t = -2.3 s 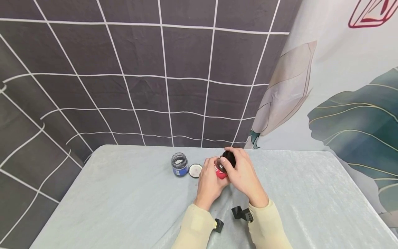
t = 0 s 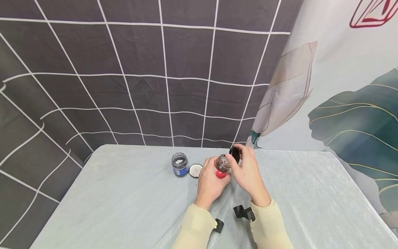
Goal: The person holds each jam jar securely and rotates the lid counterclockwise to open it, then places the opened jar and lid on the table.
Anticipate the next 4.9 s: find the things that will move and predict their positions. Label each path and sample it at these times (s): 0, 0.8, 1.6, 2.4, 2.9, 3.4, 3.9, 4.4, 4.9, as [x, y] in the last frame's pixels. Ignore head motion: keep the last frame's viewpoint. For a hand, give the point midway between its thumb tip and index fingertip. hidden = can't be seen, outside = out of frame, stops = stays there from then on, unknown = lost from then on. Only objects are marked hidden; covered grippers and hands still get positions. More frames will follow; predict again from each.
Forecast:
right hand: [234, 151] [237, 150] [236, 150] [237, 152] [239, 152] [242, 152] [242, 152] [242, 154] [241, 157]

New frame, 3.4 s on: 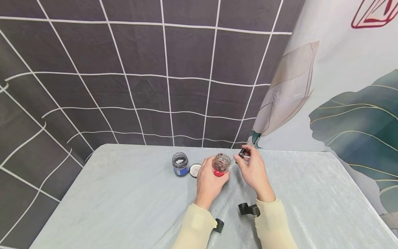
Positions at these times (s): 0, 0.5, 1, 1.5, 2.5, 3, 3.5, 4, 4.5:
black jar lid with white inside: [241, 156] [242, 156] [241, 157] [240, 159] [238, 163] [237, 166] [237, 168] stops
right hand: [243, 152] [243, 152] [243, 154] [242, 157] [241, 162] [239, 164] [238, 168] [238, 170] [238, 171]

